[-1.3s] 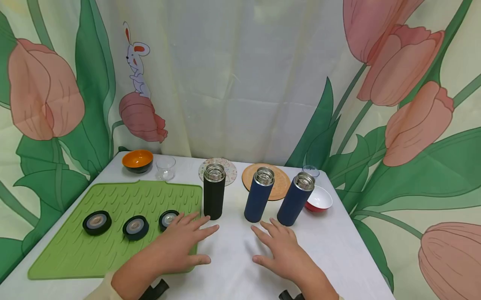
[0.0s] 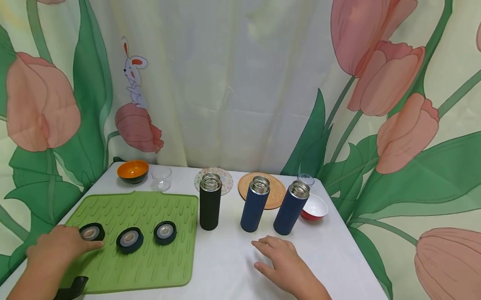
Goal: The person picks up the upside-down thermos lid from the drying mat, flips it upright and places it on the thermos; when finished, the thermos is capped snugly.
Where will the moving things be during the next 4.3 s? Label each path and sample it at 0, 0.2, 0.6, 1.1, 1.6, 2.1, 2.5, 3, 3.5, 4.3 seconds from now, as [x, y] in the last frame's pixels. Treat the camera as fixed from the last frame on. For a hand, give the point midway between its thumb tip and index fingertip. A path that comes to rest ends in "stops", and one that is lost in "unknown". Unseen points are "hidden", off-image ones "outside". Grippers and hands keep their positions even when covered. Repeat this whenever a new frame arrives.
black thermos lid: [92, 233] [92, 233] [92, 233] [92, 233] [92, 233] [93, 233] [93, 232] [92, 231] [95, 229] [137, 225]
left hand: [90, 245] [89, 245] [89, 243] [90, 242] [90, 243] [89, 242] [89, 242] [89, 240] [94, 241] [137, 228]

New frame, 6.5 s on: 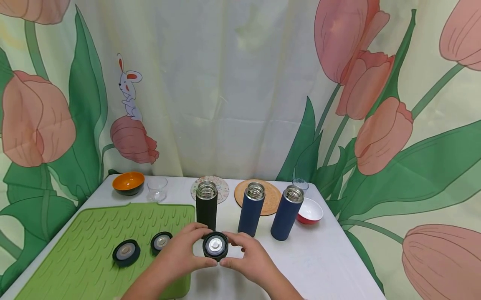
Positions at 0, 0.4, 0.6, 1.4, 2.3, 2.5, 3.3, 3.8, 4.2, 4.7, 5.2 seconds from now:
black thermos lid: [216, 246] [217, 246] [217, 246] [219, 240] [216, 244] [216, 244] [214, 229] [217, 234] [215, 236] [207, 235] [203, 235]
left hand: [218, 251] [220, 253] [220, 251] [215, 238] [216, 241] [217, 241] [217, 233] [220, 237] [220, 239] [213, 236] [208, 235]
right hand: [221, 248] [220, 250] [219, 248] [223, 240] [222, 242] [222, 242] [229, 225] [223, 235] [221, 238] [223, 218] [209, 206]

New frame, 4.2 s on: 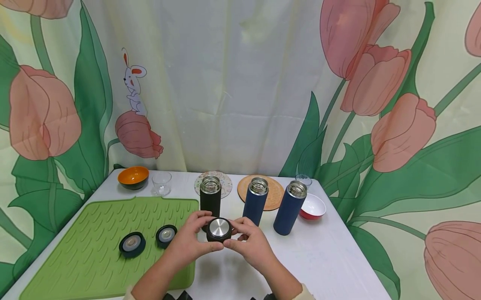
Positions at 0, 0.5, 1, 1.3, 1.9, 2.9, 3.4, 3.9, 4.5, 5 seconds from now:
black thermos lid: [219, 230] [211, 229] [207, 229] [207, 230] [202, 219] [208, 175] [212, 181] stops
left hand: [224, 233] [217, 230] [212, 229] [211, 229] [207, 219] [210, 175] [215, 181] stops
right hand: [225, 232] [226, 213] [213, 200] [210, 203] stops

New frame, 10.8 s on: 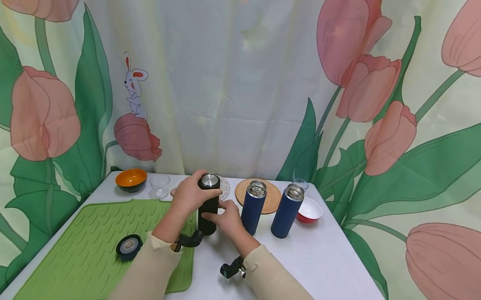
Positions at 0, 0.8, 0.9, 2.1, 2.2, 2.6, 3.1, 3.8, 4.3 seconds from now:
blue thermos lid: [129, 247] [129, 247] [129, 247] [129, 247] [129, 247] [132, 244] [141, 239] [168, 231] [195, 229]
left hand: [216, 182] [209, 187] [207, 191] [138, 246] [136, 248] [132, 253] [142, 244] [167, 232] [195, 231]

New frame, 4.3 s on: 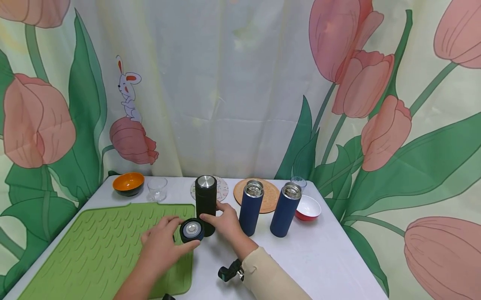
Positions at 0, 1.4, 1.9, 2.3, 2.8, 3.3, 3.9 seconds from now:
blue thermos lid: [192, 231] [208, 229] [212, 231] [213, 230] [209, 234] [210, 228] [218, 230]
left hand: [193, 233] [211, 232] [213, 236] [208, 234] [210, 234] [211, 227] [222, 236]
right hand: [205, 209] [215, 227] [216, 232] [217, 231] [215, 235] [220, 226] [222, 228]

